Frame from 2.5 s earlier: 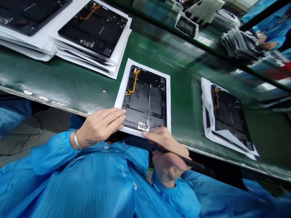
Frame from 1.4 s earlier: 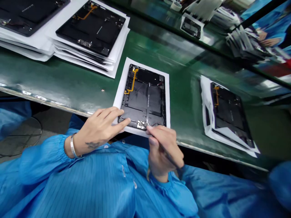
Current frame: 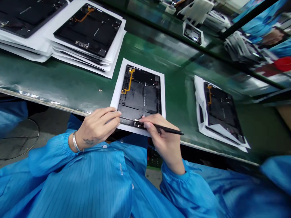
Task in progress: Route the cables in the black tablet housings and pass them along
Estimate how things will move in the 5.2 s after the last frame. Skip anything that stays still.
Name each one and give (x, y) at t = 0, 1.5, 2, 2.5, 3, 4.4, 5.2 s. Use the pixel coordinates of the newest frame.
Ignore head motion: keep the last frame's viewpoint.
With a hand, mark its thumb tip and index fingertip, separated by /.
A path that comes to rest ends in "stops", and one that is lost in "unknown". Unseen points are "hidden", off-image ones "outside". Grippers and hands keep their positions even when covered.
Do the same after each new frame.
black plastic spudger stick: (163, 128) (164, 133) (148, 149) (188, 145) (189, 153) (185, 142) (175, 140)
left hand: (116, 123)/(120, 122) (111, 118)/(118, 120) (126, 123)/(132, 120) (121, 129)/(123, 126) (136, 127)/(140, 125) (138, 128)/(147, 124) (138, 129)/(145, 125)
right hand: (146, 123)/(140, 124) (146, 125)/(140, 125) (136, 134)/(131, 132) (168, 133)/(160, 128) (175, 143)/(170, 128) (171, 131)/(165, 128) (162, 132)/(155, 129)

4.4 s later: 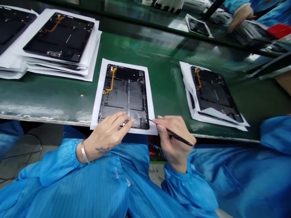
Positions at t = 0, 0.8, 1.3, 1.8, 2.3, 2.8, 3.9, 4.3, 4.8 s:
black plastic spudger stick: (170, 132) (160, 132) (160, 132) (159, 125) (166, 112) (181, 124) (160, 129) (174, 122) (174, 123)
right hand: (157, 124)/(151, 121) (147, 126)/(139, 125) (146, 126)/(140, 124) (143, 124)/(137, 123) (153, 113)/(146, 115) (164, 118)/(154, 118) (149, 123)/(140, 123) (160, 117)/(152, 117) (162, 117)/(153, 120)

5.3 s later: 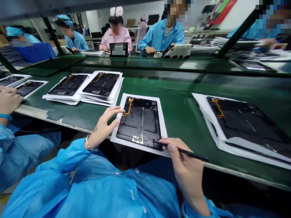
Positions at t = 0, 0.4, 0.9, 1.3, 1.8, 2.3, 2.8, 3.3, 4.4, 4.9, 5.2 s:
black tablet housing with orange flex cable: (140, 121) (140, 119) (134, 99) (104, 72) (102, 82) stops
white paper sheet: (140, 122) (141, 120) (129, 108) (106, 76) (103, 84) stops
black tablet housing with orange flex cable: (248, 127) (248, 127) (248, 127) (248, 127) (248, 127) (248, 127) (256, 124) (252, 126) (255, 117) (154, 127) (154, 127)
white paper sheet: (243, 130) (243, 130) (243, 130) (243, 130) (243, 130) (243, 130) (246, 126) (243, 128) (235, 123) (142, 125) (141, 125)
black plastic spudger stick: (182, 151) (165, 155) (172, 159) (161, 155) (161, 155) (202, 176) hidden hidden hidden (144, 165) (160, 165)
left hand: (120, 120)/(125, 113) (122, 112)/(121, 104) (121, 90)/(123, 91) (101, 64)/(99, 63) (100, 79)/(101, 74) (131, 130)/(136, 120) (128, 130)/(133, 120) (128, 130)/(133, 121) (131, 130)/(134, 121) (122, 122)/(125, 118) (123, 124)/(128, 119)
right hand: (167, 142)/(159, 142) (156, 148)/(151, 145) (161, 150)/(157, 145) (154, 147)/(151, 143) (153, 148)/(150, 142) (193, 164)/(187, 151) (268, 154)/(243, 143) (268, 156)/(242, 149) (261, 144)/(242, 131) (145, 147)/(140, 148) (151, 153)/(147, 152)

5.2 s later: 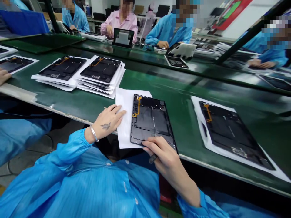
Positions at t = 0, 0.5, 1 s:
black tablet housing with orange flex cable: (152, 122) (143, 116) (143, 120)
black plastic spudger stick: (153, 158) (142, 156) (141, 160)
left hand: (121, 117)/(126, 112) (119, 116)/(122, 107) (119, 116)/(123, 103)
right hand: (146, 146)/(142, 146) (148, 142)/(138, 141) (138, 148)/(138, 143)

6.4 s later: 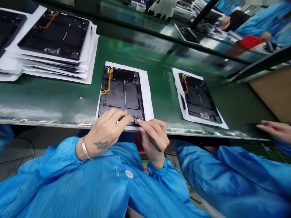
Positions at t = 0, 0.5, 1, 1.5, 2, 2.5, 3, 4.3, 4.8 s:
black plastic spudger stick: (150, 138) (156, 139) (168, 130) (155, 127) (156, 122) (163, 112) (168, 119) (173, 114) (151, 122)
left hand: (124, 121)/(129, 119) (127, 125)/(132, 121) (126, 123)/(130, 119) (125, 125)/(130, 120) (125, 126)/(130, 120) (125, 125)/(130, 121) (125, 125)/(130, 120) (95, 106)/(106, 99) (121, 124)/(128, 121)
right hand: (140, 126)/(135, 120) (147, 125)/(144, 120) (154, 124)/(146, 121) (143, 124)/(137, 122) (141, 120)/(135, 121) (151, 111)/(146, 114) (154, 117)/(147, 118) (164, 109)/(151, 109) (143, 120)/(134, 120)

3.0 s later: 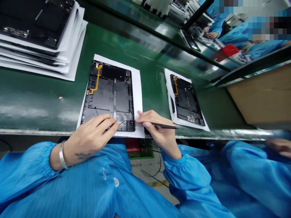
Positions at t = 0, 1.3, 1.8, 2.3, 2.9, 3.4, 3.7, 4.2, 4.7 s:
black plastic spudger stick: (157, 125) (162, 120) (139, 128) (141, 124) (153, 116) (161, 118) (102, 141) (86, 135) (87, 130)
left hand: (112, 130)/(118, 124) (74, 109)/(89, 101) (107, 128)/(116, 125) (110, 126)/(115, 123) (90, 105)/(92, 105) (96, 108)/(93, 112) (84, 121)/(88, 120) (83, 122)/(84, 120) (80, 118)/(85, 112)
right hand: (143, 121)/(136, 123) (153, 114)/(140, 113) (130, 127)/(121, 125) (134, 126)/(124, 121) (146, 112)/(134, 113) (158, 115)/(140, 114) (110, 128)/(97, 118) (95, 123)/(90, 127) (95, 122)/(87, 125)

